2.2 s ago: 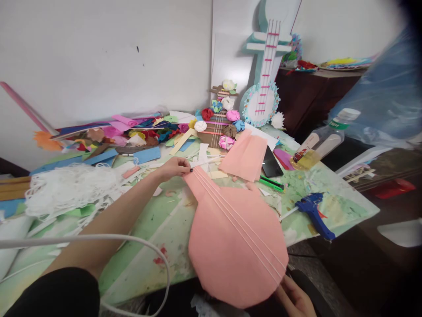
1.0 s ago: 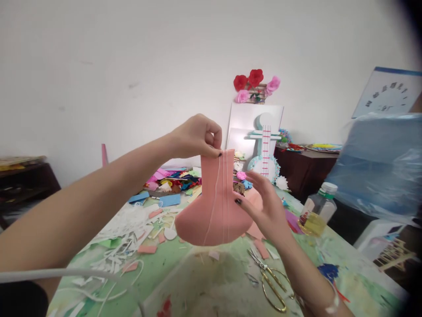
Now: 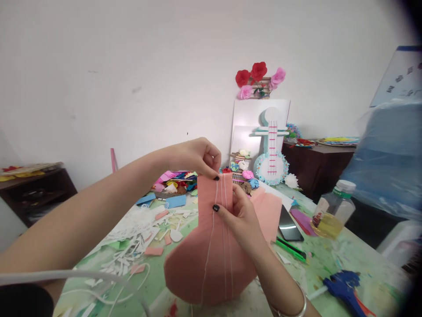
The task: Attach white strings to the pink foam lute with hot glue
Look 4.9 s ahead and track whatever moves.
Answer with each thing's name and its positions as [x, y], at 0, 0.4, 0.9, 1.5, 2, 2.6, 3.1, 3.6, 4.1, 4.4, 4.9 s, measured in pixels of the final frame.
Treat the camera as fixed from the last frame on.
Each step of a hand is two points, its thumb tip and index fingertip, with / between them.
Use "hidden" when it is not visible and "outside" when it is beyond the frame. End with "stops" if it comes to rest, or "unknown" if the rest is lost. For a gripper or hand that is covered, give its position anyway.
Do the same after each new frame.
pink foam lute: [211, 248] [208, 248] [209, 245] [210, 246] [210, 247] [215, 274] hidden outside outside outside outside
blue hot glue gun: [345, 290] [345, 290] [345, 290] [345, 290] [345, 290] [345, 290] [345, 290] [345, 290] [345, 288] [339, 279] [399, 294]
white strings: [217, 232] [215, 233] [217, 231] [218, 232] [216, 234] [219, 259] outside outside outside outside outside
left hand: [217, 181]/[215, 176] [214, 174]/[213, 173] [219, 168]/[219, 168] [213, 186]/[212, 180] [219, 193]/[215, 181] [225, 204]/[218, 189] outside/[237, 303] outside outside outside outside
right hand: [215, 204]/[219, 186] [213, 204]/[217, 185] [215, 203]/[218, 186] [215, 203]/[218, 188] [215, 203]/[217, 187] [218, 224]/[220, 196] outside outside [354, 311]/[372, 298] [342, 301]/[351, 298] outside/[403, 316]

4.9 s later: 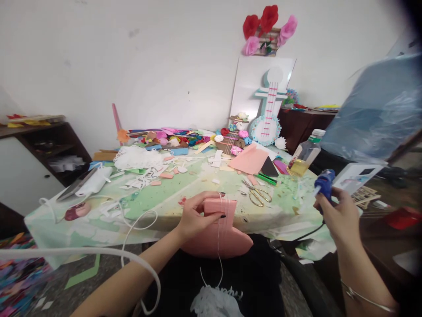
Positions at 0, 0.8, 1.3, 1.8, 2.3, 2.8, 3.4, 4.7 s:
blue hot glue gun: [324, 185] [273, 215] [267, 214] [268, 215] [268, 215] [270, 216] [274, 219] [279, 221]
left hand: [223, 213]/[220, 198] [225, 215]/[222, 200] [224, 215]/[221, 199] [225, 215]/[223, 199] [226, 216]/[223, 199] [225, 216]/[223, 200] [227, 218]/[225, 201] [230, 222]/[227, 214]
right hand: [314, 194]/[321, 190] [271, 222]/[268, 238] [267, 222]/[276, 250] [268, 222]/[277, 252] [267, 222]/[276, 251] [268, 225]/[274, 249] [272, 226]/[265, 241] [278, 228]/[270, 240]

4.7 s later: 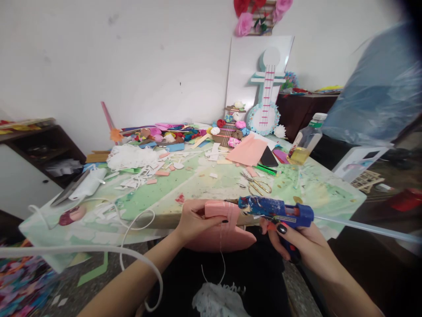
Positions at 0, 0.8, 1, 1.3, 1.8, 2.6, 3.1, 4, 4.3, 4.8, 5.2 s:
pink foam lute: [220, 232] [199, 190] [189, 171] [206, 178] [205, 186] stops
blue hot glue gun: [280, 213] [365, 199] [358, 194] [306, 198] [270, 224] [265, 225] [261, 223] [259, 222] [258, 221] [261, 224] [264, 226]
white strings: [223, 231] [213, 188] [209, 170] [228, 199] [224, 215] [226, 216] stops
right hand: [277, 222]/[270, 235] [355, 202]/[332, 202] [348, 199]/[324, 201] [302, 205]/[289, 214] [271, 233]/[263, 240] [265, 234]/[263, 243] [261, 231]/[264, 244] [258, 230]/[262, 242] [258, 229]/[262, 242] [262, 233]/[265, 244] [264, 235]/[264, 241]

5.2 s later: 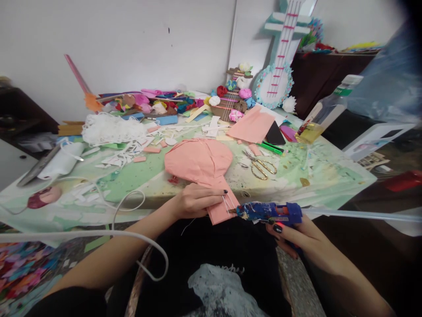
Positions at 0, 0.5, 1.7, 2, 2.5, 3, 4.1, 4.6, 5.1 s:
blue hot glue gun: [272, 213] [264, 208] [272, 215] [274, 217] [278, 219] [327, 182] [311, 171] stops
right hand: [273, 225]/[271, 228] [265, 218]/[265, 228] [275, 227]/[276, 239] [275, 229]/[279, 243] [279, 231]/[280, 244] [311, 191]/[314, 188] [227, 199]/[230, 202] [226, 202]/[224, 204] [226, 203]/[224, 204]

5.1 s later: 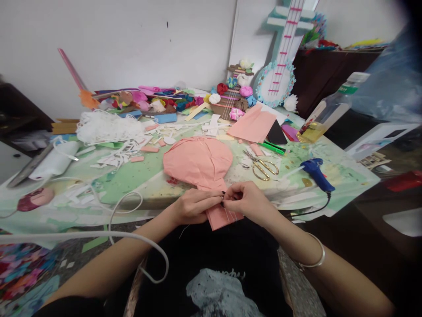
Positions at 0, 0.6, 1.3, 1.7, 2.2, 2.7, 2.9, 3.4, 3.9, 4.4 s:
left hand: [213, 205]/[224, 201] [216, 207]/[224, 193] [218, 208]/[221, 196] [216, 209]/[222, 198] [216, 207]/[223, 206] [217, 208]/[224, 206] stops
right hand: [227, 205]/[225, 206] [224, 203]/[225, 203] [223, 202]/[222, 202] [221, 202]/[223, 199] [222, 199]/[223, 193] [224, 200]/[224, 194] [223, 199]/[224, 194] [225, 197]/[226, 193] [233, 221]/[233, 212] [234, 218]/[230, 217]

